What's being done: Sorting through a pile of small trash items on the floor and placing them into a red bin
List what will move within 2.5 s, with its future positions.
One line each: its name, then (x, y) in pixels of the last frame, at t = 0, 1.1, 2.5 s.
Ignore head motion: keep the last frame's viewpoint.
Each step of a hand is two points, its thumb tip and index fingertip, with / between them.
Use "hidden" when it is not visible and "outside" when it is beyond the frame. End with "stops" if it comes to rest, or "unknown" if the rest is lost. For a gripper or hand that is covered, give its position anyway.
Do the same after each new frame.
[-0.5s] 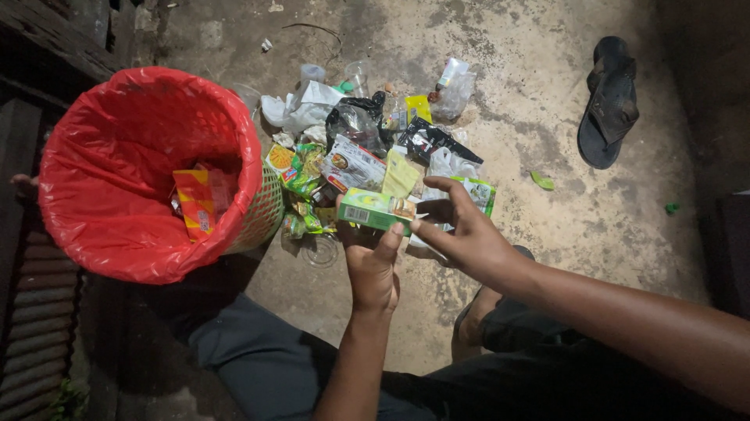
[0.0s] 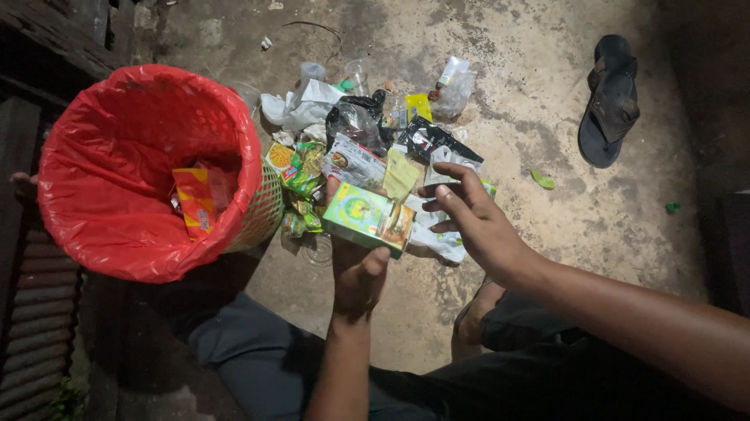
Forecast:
left hand: (386, 255)/(337, 182) (404, 266)/(343, 185) (348, 248)/(367, 193)
right hand: (442, 189)/(433, 169) (424, 221)/(419, 214) (429, 217)/(421, 205)

